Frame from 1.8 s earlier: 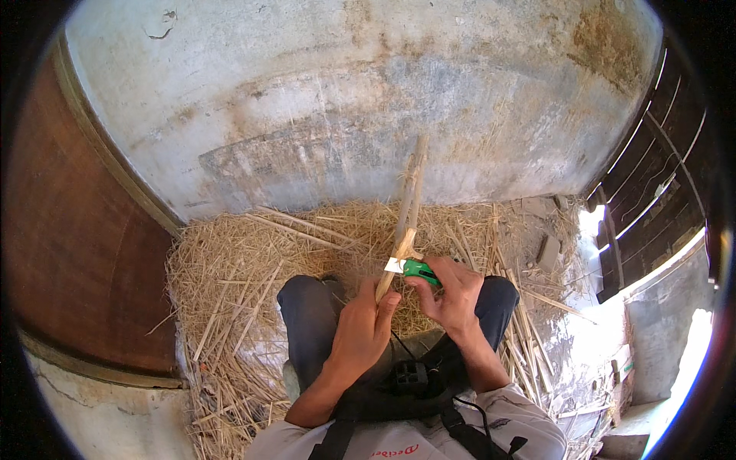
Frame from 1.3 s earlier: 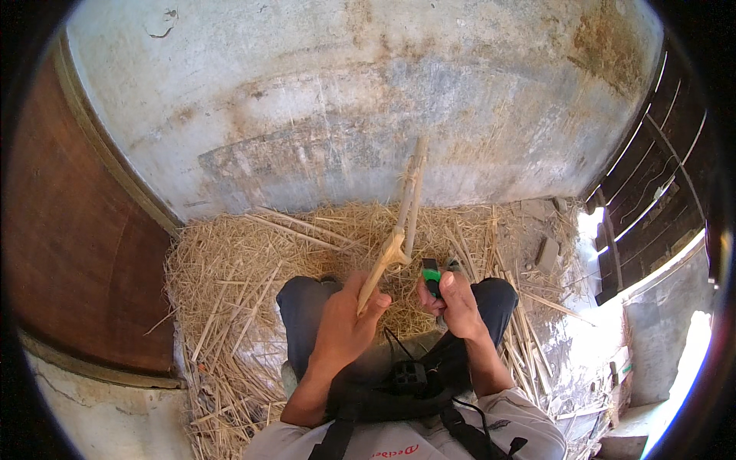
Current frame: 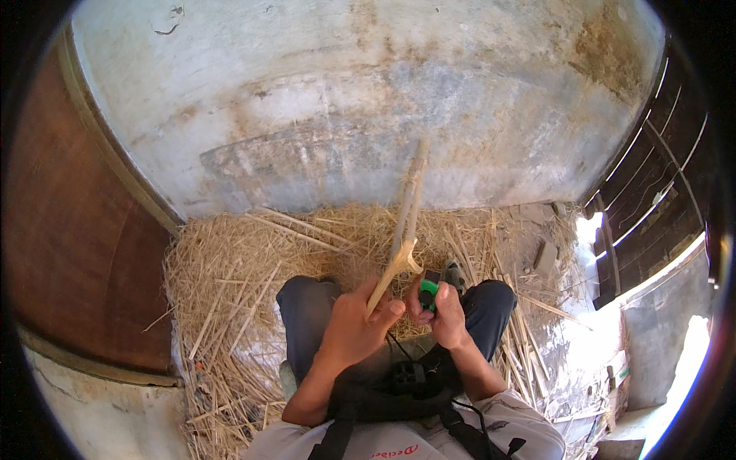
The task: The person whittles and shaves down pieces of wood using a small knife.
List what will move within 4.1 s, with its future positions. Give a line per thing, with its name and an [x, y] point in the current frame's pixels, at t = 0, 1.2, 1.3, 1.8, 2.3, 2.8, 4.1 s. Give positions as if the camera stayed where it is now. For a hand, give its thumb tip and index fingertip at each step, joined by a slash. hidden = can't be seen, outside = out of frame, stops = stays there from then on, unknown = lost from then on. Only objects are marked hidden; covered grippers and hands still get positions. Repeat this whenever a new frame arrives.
green utility knife: [428, 292] [472, 254] [471, 255] [421, 294] [441, 265] [440, 261] [459, 258]
split bamboo strip: [379, 290] [395, 285] [393, 285] [395, 274] [389, 281] [384, 287] [370, 295]
left hand: [403, 301]/[389, 297] [395, 312]/[387, 296] [394, 313]/[383, 292] [400, 305]/[381, 281] [393, 302]/[378, 296] [391, 306]/[378, 303] [375, 312]/[367, 314]
right hand: [441, 287]/[407, 304] [445, 259]/[443, 238] [447, 256]/[447, 235] [406, 301]/[414, 279] [427, 270]/[437, 252] [427, 264]/[438, 250] [454, 261]/[453, 252]

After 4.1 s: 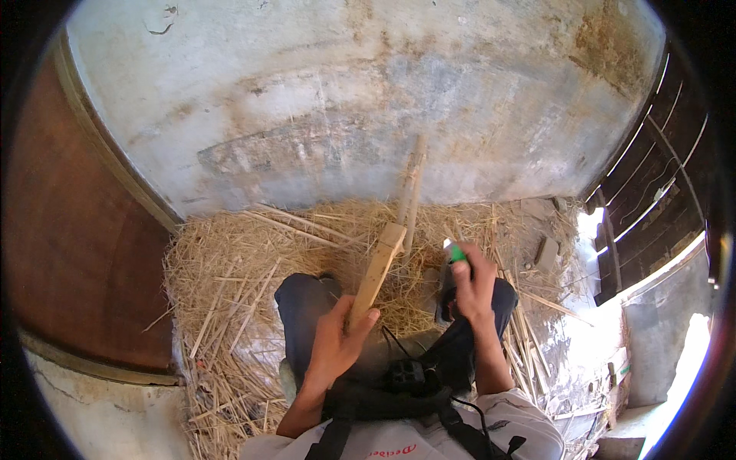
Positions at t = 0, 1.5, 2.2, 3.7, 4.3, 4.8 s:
green utility knife: [458, 255] [453, 250] [425, 256] [449, 216] [503, 216] [505, 220]
split bamboo strip: [367, 293] [371, 287] [372, 284] [374, 296] [430, 242] [438, 249]
left hand: [372, 310]/[365, 312] [368, 295]/[376, 307] [378, 300]/[368, 304] [374, 303]/[384, 308] [227, 302]/[233, 297] [206, 348]/[225, 321]
right hand: [452, 258]/[451, 249] [419, 257]/[428, 231] [415, 248]/[409, 235] [434, 227]/[428, 216] [479, 205]/[490, 207] [484, 211]/[493, 199]

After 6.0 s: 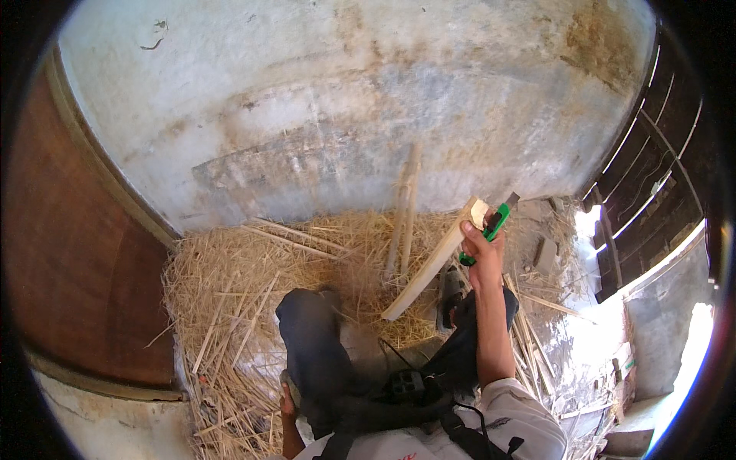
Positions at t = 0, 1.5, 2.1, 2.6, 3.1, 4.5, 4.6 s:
left hand: [286, 380]/[280, 378] outside outside outside outside [365, 316]/[356, 309] [369, 290]/[366, 284]
right hand: [463, 225]/[470, 211] [468, 227]/[475, 213] [462, 227]/[472, 212] [461, 228]/[470, 213] [462, 229]/[472, 213] [472, 222]/[481, 211] [477, 218]/[482, 212]

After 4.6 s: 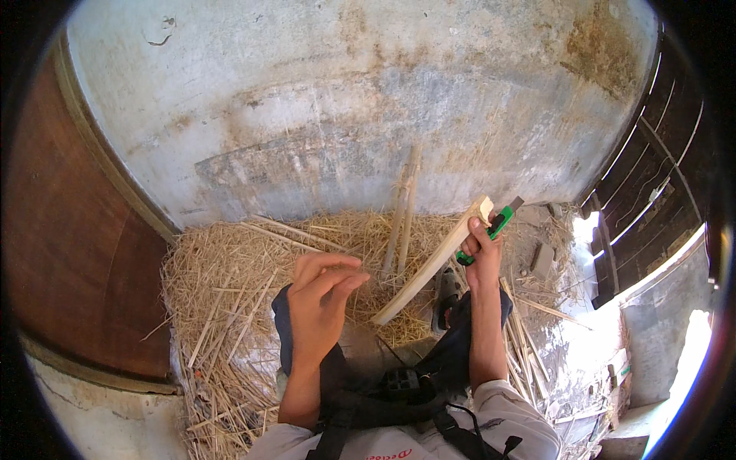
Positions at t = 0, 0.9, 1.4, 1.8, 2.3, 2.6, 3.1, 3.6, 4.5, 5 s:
green utility knife: [493, 229] [458, 254] [449, 271] [406, 284] [434, 262] [430, 268] [402, 307] [404, 304] [422, 277] [437, 264]
split bamboo strip: [435, 263] [387, 278] [322, 259] [355, 253] [418, 228] [409, 236] [398, 224] [399, 219] [396, 241] [403, 258]
left hand: [364, 283]/[362, 277] [379, 303]/[381, 276] [297, 249]/[312, 252] [343, 248]/[345, 256] [371, 290]/[379, 276] [377, 311]/[384, 291] [376, 311]/[377, 294] [377, 315]/[373, 298] [372, 324]/[368, 319] [377, 335]/[376, 322]
right hand: [473, 218]/[478, 213] [448, 236]/[443, 242] [423, 285]/[418, 260] [378, 301]/[377, 280] [396, 273]/[399, 262] [410, 273]/[412, 264] [390, 319]/[398, 295] [392, 317]/[401, 293] [419, 274]/[429, 259] [415, 263]/[417, 259]

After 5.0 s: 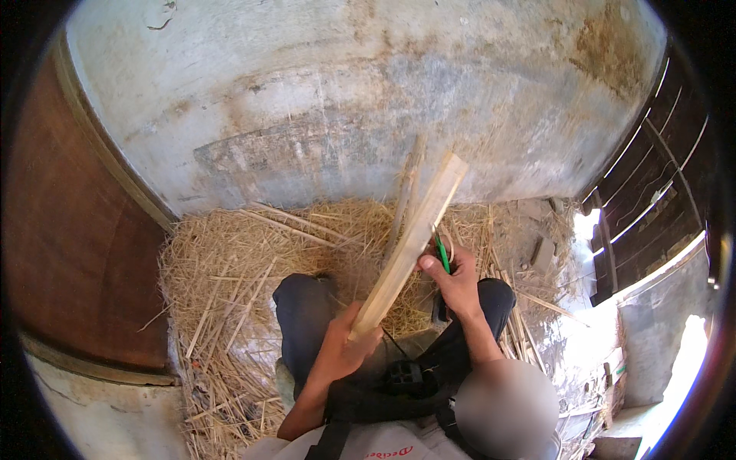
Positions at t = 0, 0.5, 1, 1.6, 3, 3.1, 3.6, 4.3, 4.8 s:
green utility knife: [444, 256] [428, 251] [402, 303] [402, 297] [400, 299] [400, 298] [413, 277] [465, 214] [447, 197]
split bamboo strip: [409, 250] [398, 238] [395, 228] [388, 226] [382, 233] [381, 233] [384, 245] [406, 290] [401, 218]
left hand: [382, 328]/[380, 315] [385, 302]/[384, 294] [402, 314]/[385, 288] [396, 305]/[382, 288] [390, 309]/[377, 294] [386, 309]/[375, 296] [384, 319]/[373, 312] [382, 351]/[376, 343] [388, 290]/[386, 266]
right hand: [423, 255]/[423, 250] [412, 263]/[417, 255] [395, 313]/[396, 288] [396, 306]/[400, 284] [391, 310]/[396, 286] [391, 310]/[397, 285] [399, 286]/[409, 267] [453, 213]/[455, 209] [420, 205]/[420, 198]

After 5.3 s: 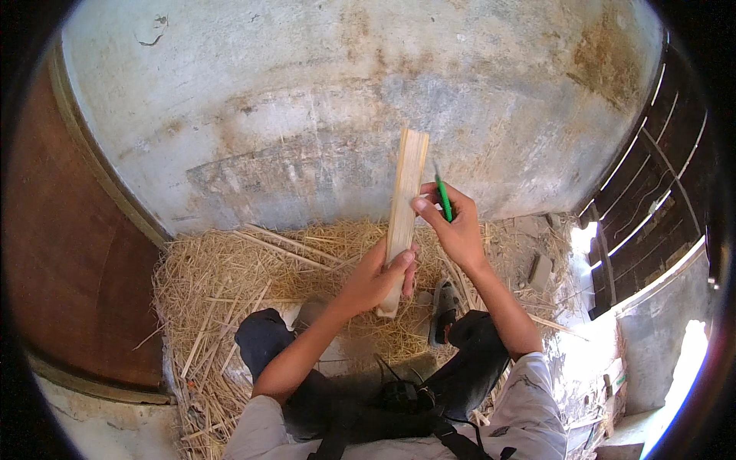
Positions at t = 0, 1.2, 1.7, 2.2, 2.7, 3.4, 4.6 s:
green utility knife: [444, 199] [393, 254] [399, 232] [463, 180] [386, 253] [386, 254] [392, 255]
split bamboo strip: [403, 222] [364, 236] [361, 247] [373, 274] [350, 260] [355, 262] [359, 273]
left hand: [409, 255]/[411, 247] [377, 261]/[375, 254] [373, 270]/[372, 258] [383, 300]/[380, 285] [361, 271]/[363, 258] [362, 272]/[368, 269] [373, 278]/[364, 261]
right hand: [416, 202]/[417, 198] [389, 261]/[393, 246] [391, 240]/[395, 226] [453, 180]/[455, 175] [380, 261]/[383, 247] [377, 262]/[384, 248] [383, 263]/[390, 251]

